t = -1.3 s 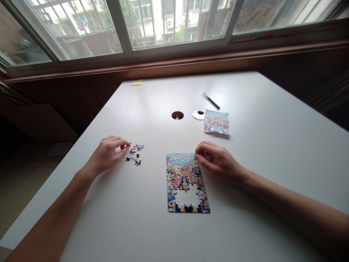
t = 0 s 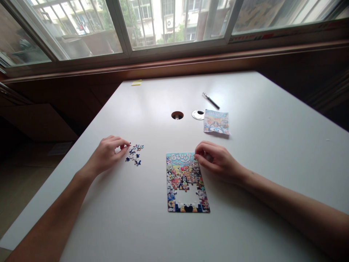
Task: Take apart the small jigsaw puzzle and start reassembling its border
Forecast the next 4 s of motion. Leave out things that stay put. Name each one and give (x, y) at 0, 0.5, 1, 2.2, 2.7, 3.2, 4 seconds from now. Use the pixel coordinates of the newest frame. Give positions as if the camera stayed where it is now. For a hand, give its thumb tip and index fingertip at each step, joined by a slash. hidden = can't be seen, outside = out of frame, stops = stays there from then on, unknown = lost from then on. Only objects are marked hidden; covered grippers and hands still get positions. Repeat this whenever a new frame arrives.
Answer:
small multicolored jigsaw piece: (140, 147) (140, 147) (140, 147) (148, 155) (178, 174) (192, 180) (186, 176)
left hand: (128, 147)/(130, 148) (128, 148)/(130, 148) (129, 149)/(130, 148) (146, 155)/(147, 156) (173, 176)/(178, 175) (187, 183)/(195, 180) (183, 179)/(188, 176)
right hand: (197, 157)/(199, 159) (197, 157)/(199, 159) (198, 157)/(198, 159) (197, 157)/(198, 159) (195, 160)/(197, 161) (195, 162)/(196, 162) (195, 174)/(197, 177)

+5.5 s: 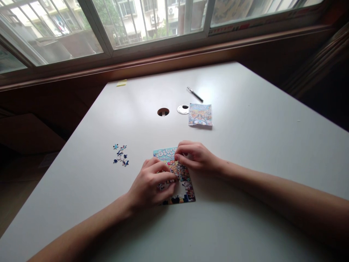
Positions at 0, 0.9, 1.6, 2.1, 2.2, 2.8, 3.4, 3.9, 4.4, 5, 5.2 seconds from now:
left hand: (174, 181)/(177, 180) (172, 194)/(180, 179) (107, 144)/(109, 142) (109, 147)/(112, 146) (109, 147)/(112, 146) (109, 148)/(109, 148) (109, 149)/(107, 150) (110, 150)/(108, 150) (112, 150)/(111, 151) (122, 150)/(124, 148) (123, 150)/(125, 149)
right hand: (177, 156)/(179, 162) (176, 165)/(174, 166) (178, 155)/(174, 152) stops

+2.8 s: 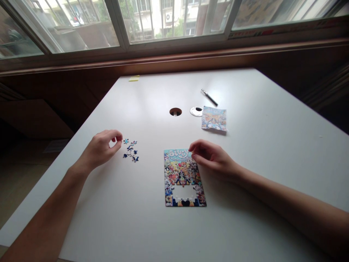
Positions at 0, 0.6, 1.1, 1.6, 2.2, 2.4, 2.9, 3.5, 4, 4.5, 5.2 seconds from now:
navy jigsaw piece with a light stripe: (135, 159) (135, 159) (135, 159) (135, 159) (135, 159) (135, 159) (135, 159) (135, 159) (142, 162) stops
left hand: (121, 142)/(121, 142) (121, 143)/(119, 143) (121, 143)/(119, 144) (123, 144)/(123, 144) (133, 145)/(135, 143) (135, 145)/(136, 145) (129, 145)/(131, 144) (133, 154)/(135, 154) (138, 163)/(142, 162) (136, 159)/(138, 159) (133, 150)/(134, 148)

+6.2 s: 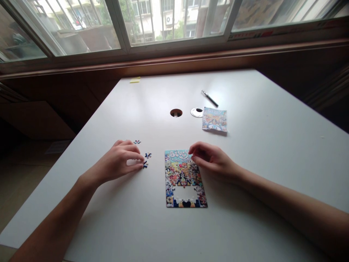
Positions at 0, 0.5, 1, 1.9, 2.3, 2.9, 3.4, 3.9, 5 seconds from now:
navy jigsaw piece with a light stripe: (145, 164) (149, 166) (172, 194) (178, 191) stops
pale blue patterned jigsaw piece: (137, 142) (137, 142) (137, 142) (137, 142) (137, 142) (137, 142) (137, 142) (137, 143) (181, 183)
left hand: (141, 166)/(144, 165) (145, 166)/(145, 166) (168, 193)/(171, 190) (175, 190)/(174, 192) (177, 192)/(177, 192) (161, 167)/(162, 169) (136, 146)/(138, 144) (136, 143)/(136, 144) (175, 185)/(179, 186)
right hand: (194, 158)/(191, 156) (193, 159)/(191, 158) (192, 178)/(185, 179) (192, 192)/(185, 189) (191, 191)/(184, 189) (191, 192)/(185, 188) (191, 192)/(187, 189) (192, 189)/(185, 186) (192, 188)/(186, 188)

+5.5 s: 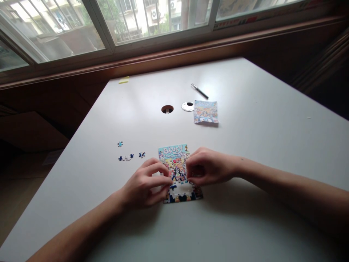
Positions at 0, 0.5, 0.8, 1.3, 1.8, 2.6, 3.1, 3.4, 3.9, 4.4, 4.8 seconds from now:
navy and white jigsaw piece: (142, 155) (142, 155) (142, 155) (142, 155) (142, 155) (144, 155) (173, 176) (173, 171) (175, 172) (176, 179) (183, 182)
pale blue patterned jigsaw piece: (187, 180) (181, 184) stops
left hand: (167, 185)/(174, 185) (169, 190)/(176, 190) (169, 190)/(177, 189) (170, 192)/(178, 188) (171, 192)/(179, 190) (141, 157)/(142, 155) (173, 177)/(173, 173) (171, 172)/(172, 169) (173, 175)/(173, 172) (176, 180)/(176, 178) (182, 184)/(180, 180)
right hand: (193, 178)/(196, 181) (192, 180)/(193, 183) (191, 181)/(190, 184) (191, 180)/(195, 182) (190, 183)/(189, 188) (184, 167)/(179, 163) (185, 159)/(181, 161) (179, 175)/(178, 173) (179, 172)/(180, 175) (181, 161)/(178, 165) (179, 163)/(176, 166)

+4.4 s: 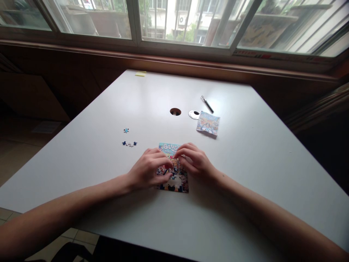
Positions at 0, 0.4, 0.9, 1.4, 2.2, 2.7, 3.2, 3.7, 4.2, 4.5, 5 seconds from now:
navy and white jigsaw piece: (172, 171) (176, 176) (177, 177) stops
navy and cream jigsaw piece: (125, 143) (125, 143) (125, 143) (125, 143) (125, 143) (125, 143) (125, 143) (127, 144) (134, 145) (153, 153) (168, 166)
left hand: (171, 172)/(171, 170) (175, 177)/(174, 175) (175, 178)/(175, 175) (175, 182)/(176, 180) (144, 138)/(146, 140) (124, 131)/(128, 126) (125, 136)/(125, 136) (124, 145)/(122, 145) (130, 148)/(137, 147) (151, 156)/(154, 152) (166, 168)/(163, 165)
right hand: (180, 158)/(176, 160) (177, 159)/(174, 161) (177, 159)/(174, 161) (177, 160)/(174, 162) (177, 160)/(174, 162) (177, 160)/(173, 161) (176, 160)/(173, 161) (177, 160)/(173, 161) (177, 160)/(174, 161) (175, 163)/(173, 162) (171, 170)/(172, 168)

